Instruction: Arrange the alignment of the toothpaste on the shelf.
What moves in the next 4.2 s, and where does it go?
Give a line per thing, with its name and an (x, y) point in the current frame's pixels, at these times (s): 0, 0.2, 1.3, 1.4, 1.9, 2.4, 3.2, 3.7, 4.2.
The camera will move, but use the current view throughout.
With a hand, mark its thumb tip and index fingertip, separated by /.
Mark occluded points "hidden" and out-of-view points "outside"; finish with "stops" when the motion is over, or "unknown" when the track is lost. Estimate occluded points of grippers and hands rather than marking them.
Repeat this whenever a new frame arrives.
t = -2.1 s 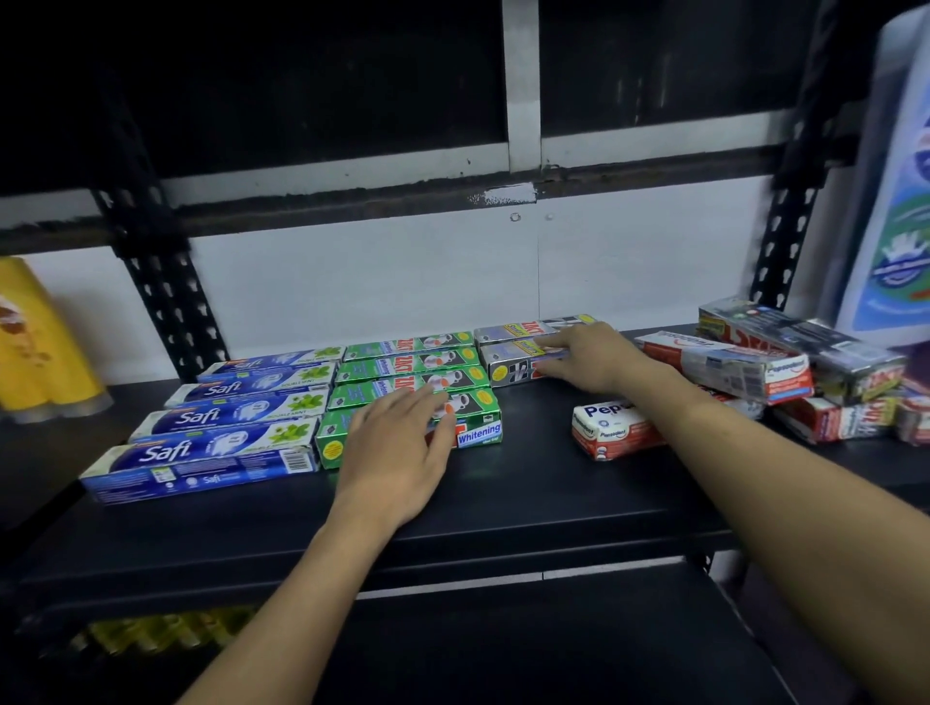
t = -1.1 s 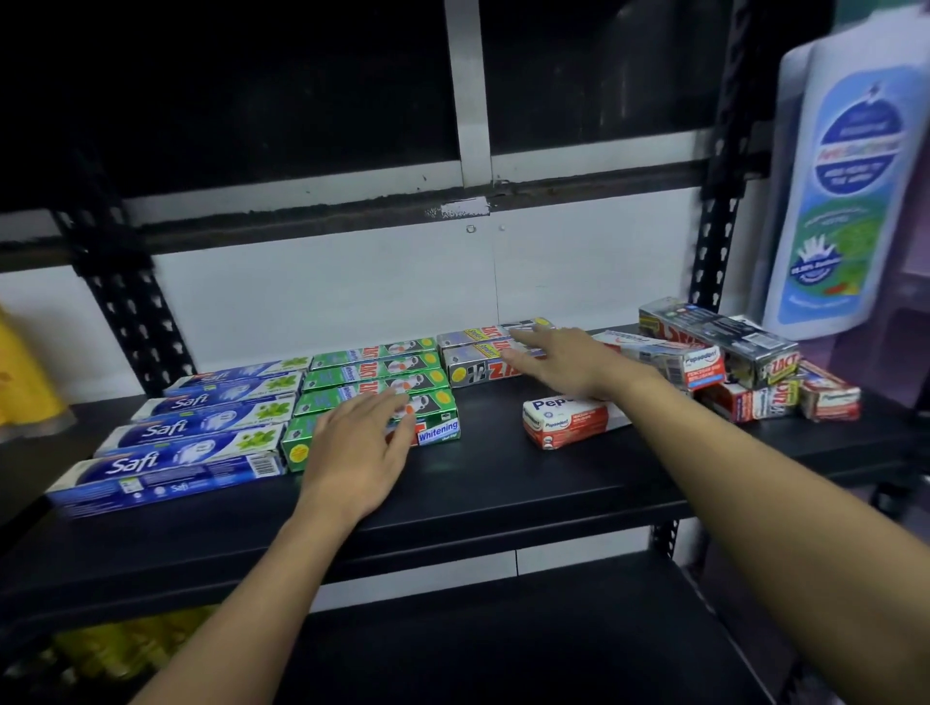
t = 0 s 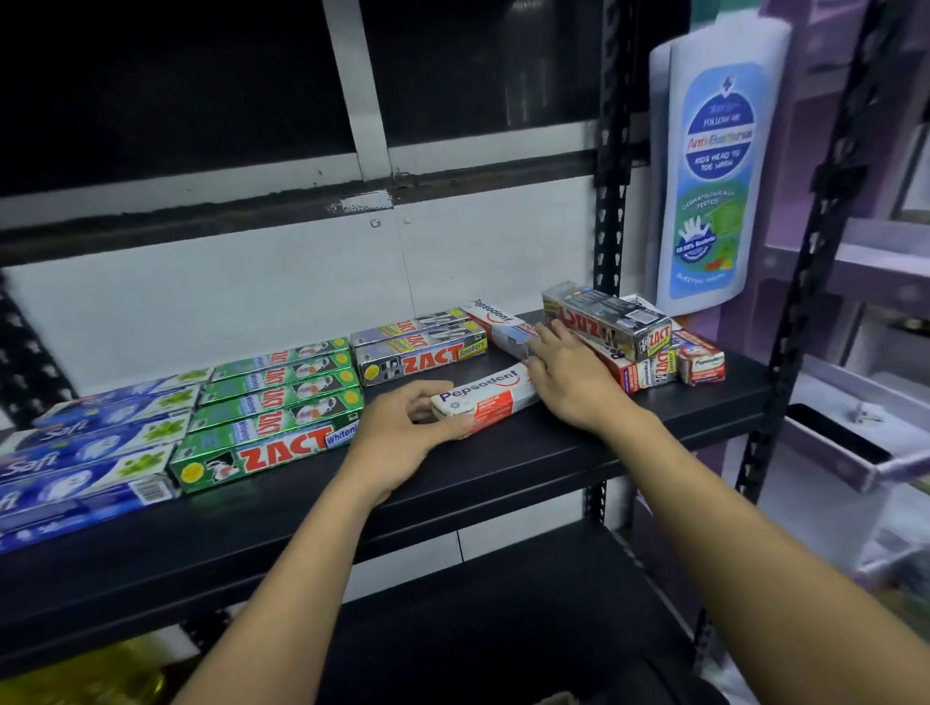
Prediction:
red and white Pepsodent toothpaste box: (491, 397) (490, 396) (508, 393) (505, 390) (569, 300) (602, 321) (613, 316) stops
silver Zact Smokers toothpaste box: (607, 320) (607, 320) (611, 302) (641, 291) (692, 300) (700, 304) (534, 309) (432, 394) (443, 391)
left hand: (474, 423)/(456, 387) (473, 426)/(455, 388) (494, 427)/(486, 377) (491, 418)/(482, 375) (571, 318)/(549, 290) (623, 350)/(590, 307) (356, 395)/(340, 372) (363, 410)/(345, 399) (365, 421)/(345, 397)
right hand: (534, 358)/(530, 343) (530, 362)/(525, 355) (627, 346)/(649, 307) (656, 334)/(685, 300) (713, 319)/(732, 301) (709, 321)/(727, 305) (570, 346)/(584, 313) (460, 395)/(469, 387) (465, 401)/(471, 370)

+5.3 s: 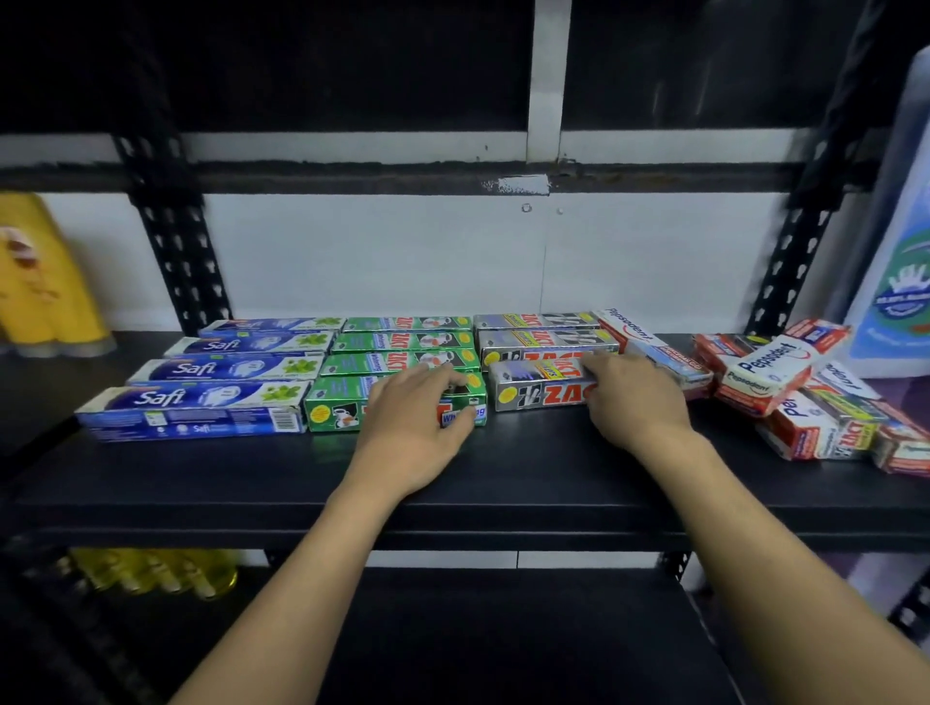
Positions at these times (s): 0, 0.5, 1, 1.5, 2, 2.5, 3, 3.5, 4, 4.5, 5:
red and white Pepsodent toothpaste box: (780, 365) (780, 365) (780, 365) (780, 365) (780, 365) (780, 365) (780, 365) (748, 342) (699, 338) stops
silver Zact Smokers toothpaste box: (843, 417) (843, 417) (843, 417) (843, 417) (843, 417) (843, 417) (843, 417) (843, 417) (843, 417) (843, 417) (912, 455)
left hand: (474, 403)/(467, 378) (475, 406)/(466, 375) (476, 407)/(465, 375) (475, 408)/(466, 375) (475, 408)/(466, 375) (480, 410)/(467, 376) (558, 422)/(538, 390) (653, 445)/(616, 422) (644, 444)/(616, 419) stops
right hand: (601, 388)/(587, 373) (576, 384)/(587, 347) (574, 383)/(592, 350) (576, 380)/(595, 345) (575, 379)/(591, 345) (578, 381)/(595, 344) (720, 373)/(738, 330) (721, 383)/(730, 341) (699, 365)/(703, 332) (863, 444)/(857, 405) (926, 512)/outside

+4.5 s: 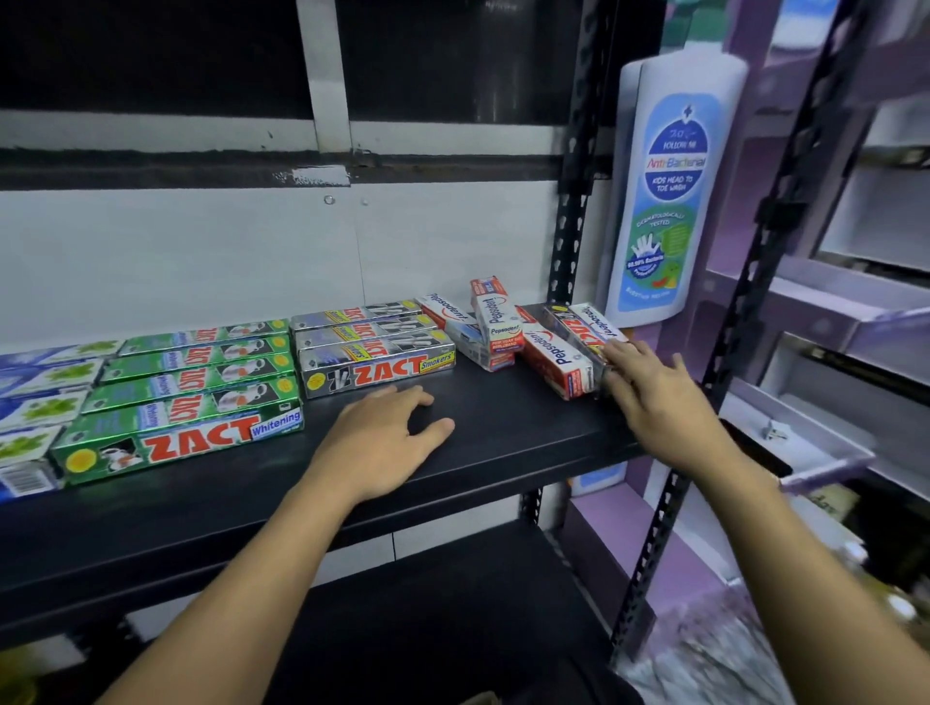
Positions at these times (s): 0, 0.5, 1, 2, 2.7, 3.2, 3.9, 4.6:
silver Zact Smokers toothpaste box: (578, 342) (627, 381) (602, 370) (450, 432) (443, 440) (410, 463) (385, 416) (381, 387)
left hand: (454, 416)/(434, 397) (453, 419)/(435, 396) (450, 421)/(432, 401) (437, 473)/(410, 429) (389, 430)/(371, 393) (381, 450)/(393, 450) (270, 405)/(261, 378) (234, 419)/(231, 397)
right hand: (611, 378)/(607, 349) (642, 421)/(656, 377) (626, 441)/(647, 391) (511, 443)/(482, 402) (548, 436)/(537, 420) (451, 481)/(441, 467) (415, 415)/(414, 376) (400, 396)/(414, 350)

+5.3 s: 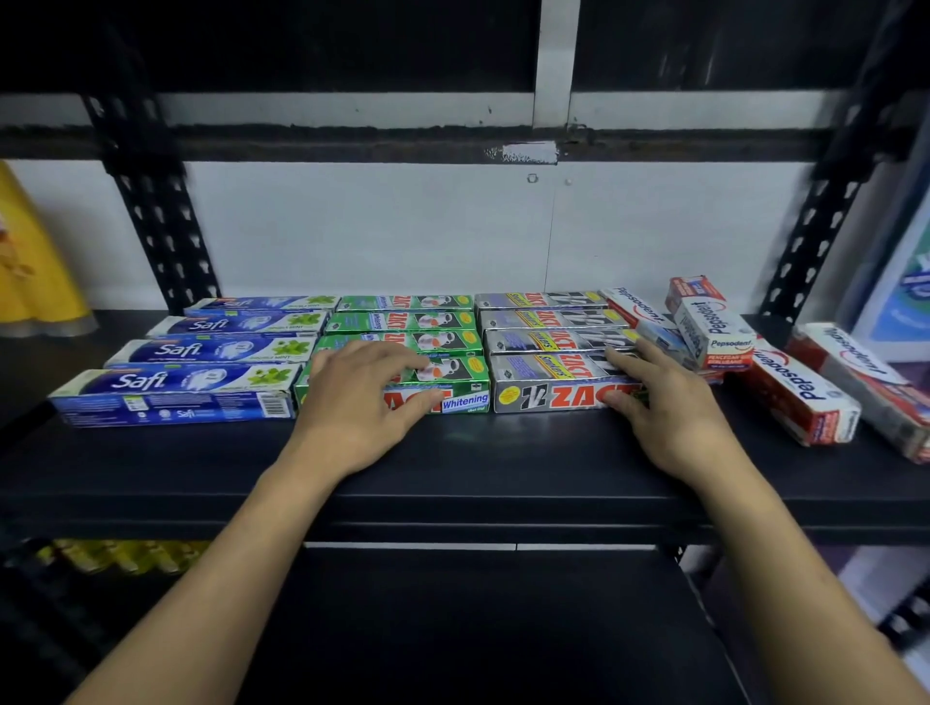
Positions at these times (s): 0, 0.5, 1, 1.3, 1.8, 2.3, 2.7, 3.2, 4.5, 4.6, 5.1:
left hand: (442, 389)/(429, 367) (442, 389)/(429, 369) (440, 380)/(427, 355) (417, 336)/(418, 333) (416, 346)/(412, 330) (414, 353)/(409, 333) (411, 353)/(410, 332) (405, 354)/(409, 333) (438, 396)/(437, 360) (438, 396)/(435, 360) (453, 319)/(459, 316)
right hand: (605, 394)/(610, 348) (606, 395)/(609, 350) (582, 401)/(609, 346) stops

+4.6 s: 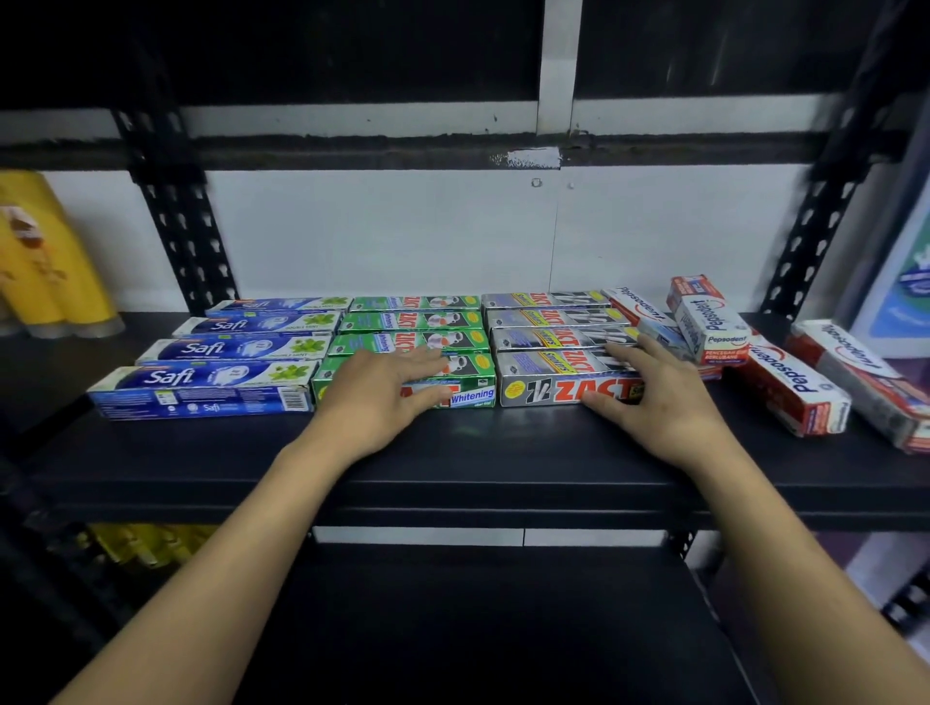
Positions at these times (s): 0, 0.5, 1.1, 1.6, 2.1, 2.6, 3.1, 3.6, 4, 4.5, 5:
red and white Pepsodent toothpaste box: (708, 318) (708, 318) (708, 318) (708, 318) (708, 318) (713, 311) (861, 319) outside outside outside outside
red and white Pepsodent toothpaste box: (788, 384) (788, 384) (788, 384) (788, 384) (788, 384) (788, 384) (788, 384) (788, 384) (788, 384) (788, 384) (768, 371)
left hand: (447, 390)/(444, 357) (461, 318)/(466, 316) (480, 303)/(481, 294) (476, 303)/(479, 289) (588, 360)/(581, 324) (596, 384)/(585, 345) (598, 384)/(585, 342) (604, 387)/(584, 343) (604, 391)/(584, 348) (650, 382)/(631, 342) (630, 372)/(622, 350)
right hand: (584, 395)/(609, 344) (583, 395)/(615, 337) (582, 394)/(617, 331) (582, 393)/(616, 332) (605, 392)/(620, 341) (686, 335)/(735, 294) (883, 341)/(910, 309) outside outside (891, 399)/(918, 373) (739, 364)/(729, 350)

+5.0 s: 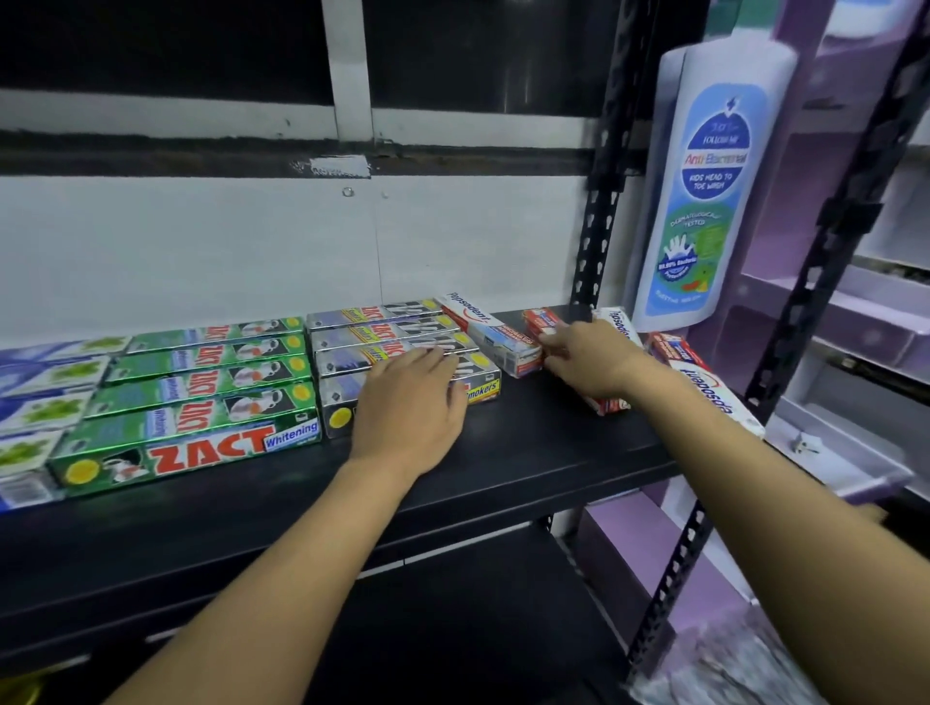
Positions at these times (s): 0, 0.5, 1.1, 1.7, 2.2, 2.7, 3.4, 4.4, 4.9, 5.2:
red and white Pepsodent toothpaste box: (488, 333) (488, 333) (491, 327) (515, 313) (494, 310) (480, 308) (483, 304) (502, 305) stops
red and white Pepsodent toothpaste box: (573, 359) (608, 397) (612, 401) (612, 401) (612, 401) (612, 401) (612, 401) (576, 401) (568, 388) (554, 357)
right hand: (550, 356)/(543, 344) (573, 396)/(579, 364) (518, 349)/(517, 325) (528, 310)/(521, 289) (510, 319)/(483, 286) (503, 297)/(471, 284) (499, 310)/(473, 278) (600, 415)/(589, 411) (588, 436)/(556, 389) (539, 390)/(528, 358)

